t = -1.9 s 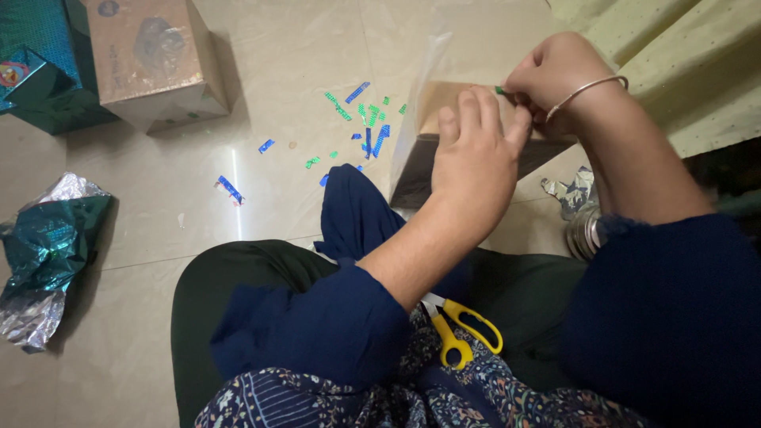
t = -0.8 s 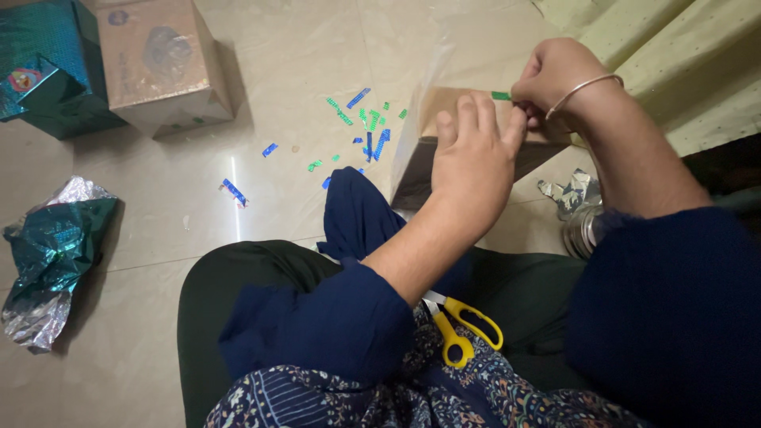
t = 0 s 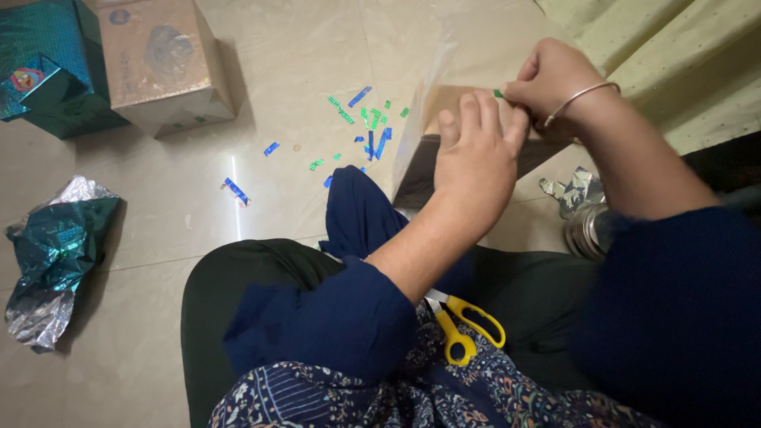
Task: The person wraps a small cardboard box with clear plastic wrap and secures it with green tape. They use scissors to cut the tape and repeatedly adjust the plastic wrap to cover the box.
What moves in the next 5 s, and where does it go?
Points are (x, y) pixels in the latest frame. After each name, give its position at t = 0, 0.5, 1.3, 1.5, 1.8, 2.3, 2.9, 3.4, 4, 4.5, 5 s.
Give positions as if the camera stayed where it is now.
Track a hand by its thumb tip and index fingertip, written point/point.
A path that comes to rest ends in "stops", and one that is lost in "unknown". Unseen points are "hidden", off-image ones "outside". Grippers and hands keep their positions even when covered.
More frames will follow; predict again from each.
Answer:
small brown cardboard box: (458, 149) (464, 149) (471, 158) (485, 147) (491, 116) (487, 121) (489, 118) (477, 130) (481, 139) (492, 137) (491, 137)
clear plastic wrap sheet: (464, 69) (472, 68) (498, 69) (505, 62) (493, 56) (487, 63) (483, 68) (474, 67) (481, 66) (489, 75) (487, 71)
piece of green tape: (499, 93) (489, 92) (503, 98) (507, 88) (489, 78) (479, 85) (486, 84) (480, 82) (487, 85) stops
left hand: (500, 148)/(512, 106) (503, 149)/(510, 116) (420, 142)/(381, 106) (443, 165)/(405, 89) (479, 176)/(423, 129) (450, 166)/(421, 139) (456, 168)/(447, 150) (455, 167)/(435, 150) (474, 168)/(429, 120) (482, 175)/(447, 122) (484, 175)/(444, 119)
right hand: (507, 92)/(524, 98) (496, 96)/(525, 105) (498, 151)/(510, 138) (534, 161)/(587, 146) (537, 135)/(576, 108) (459, 171)/(468, 122) (465, 123)/(475, 130) (472, 104)/(488, 89) (466, 125)/(488, 87) (481, 145)/(491, 111) (480, 127)/(485, 103)

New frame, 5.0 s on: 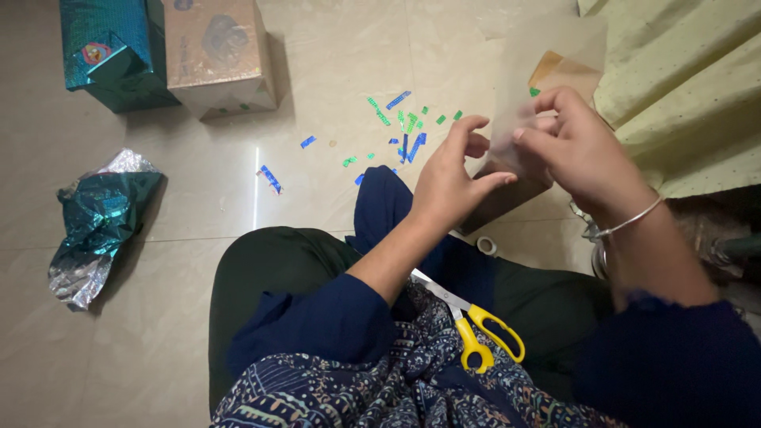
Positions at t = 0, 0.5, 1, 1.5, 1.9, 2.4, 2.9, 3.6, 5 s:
small brown cardboard box: (527, 143) (516, 150) (518, 147) (518, 143) (509, 148) (506, 140) (504, 137) (500, 136) (508, 137)
clear plastic wrap sheet: (533, 77) (522, 80) (526, 78) (522, 73) (549, 51) (552, 52) (552, 53) (539, 73) (532, 111)
left hand: (514, 179)/(483, 120) (493, 175)/(472, 110) (497, 169)/(470, 107) (499, 167)/(466, 100) (513, 141)/(525, 106) (506, 122)/(486, 105) (501, 108)/(521, 104) (497, 103)/(502, 101) (519, 109)/(520, 94)
right hand: (518, 132)/(525, 109) (505, 135)/(513, 115) (503, 137)/(515, 116) (497, 136)/(506, 107) (498, 140)/(511, 95) (501, 129)/(508, 90) (508, 130)/(494, 87) (523, 143)/(544, 120) (532, 164)/(565, 135)

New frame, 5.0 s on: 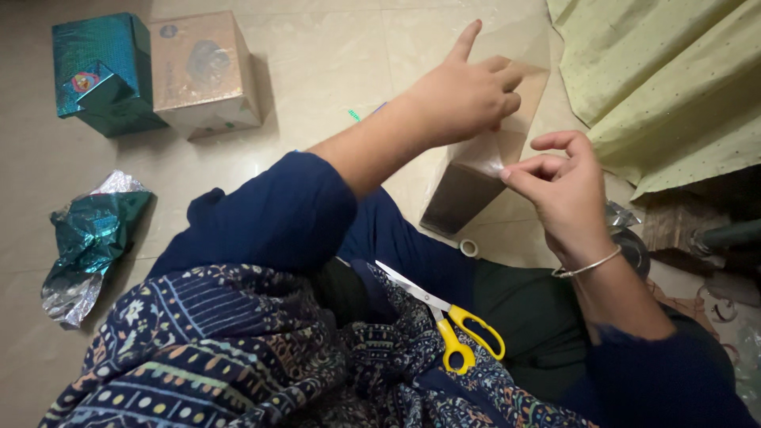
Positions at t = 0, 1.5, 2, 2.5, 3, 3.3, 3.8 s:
clear plastic wrap sheet: (505, 125) (494, 98) (481, 94) (477, 88) (466, 94) (462, 94) (479, 87)
left hand: (493, 124)/(494, 110) (469, 116)/(434, 71) (483, 154)/(446, 129) (487, 139)/(469, 126) (487, 139)/(468, 123) (486, 138)/(467, 124) (483, 139)/(461, 125)
right hand: (509, 174)/(538, 146) (491, 176)/(492, 141) (498, 163)/(483, 126) (509, 129)/(493, 101) (476, 116)/(477, 62) (467, 109)/(472, 65) (515, 149)/(519, 119)

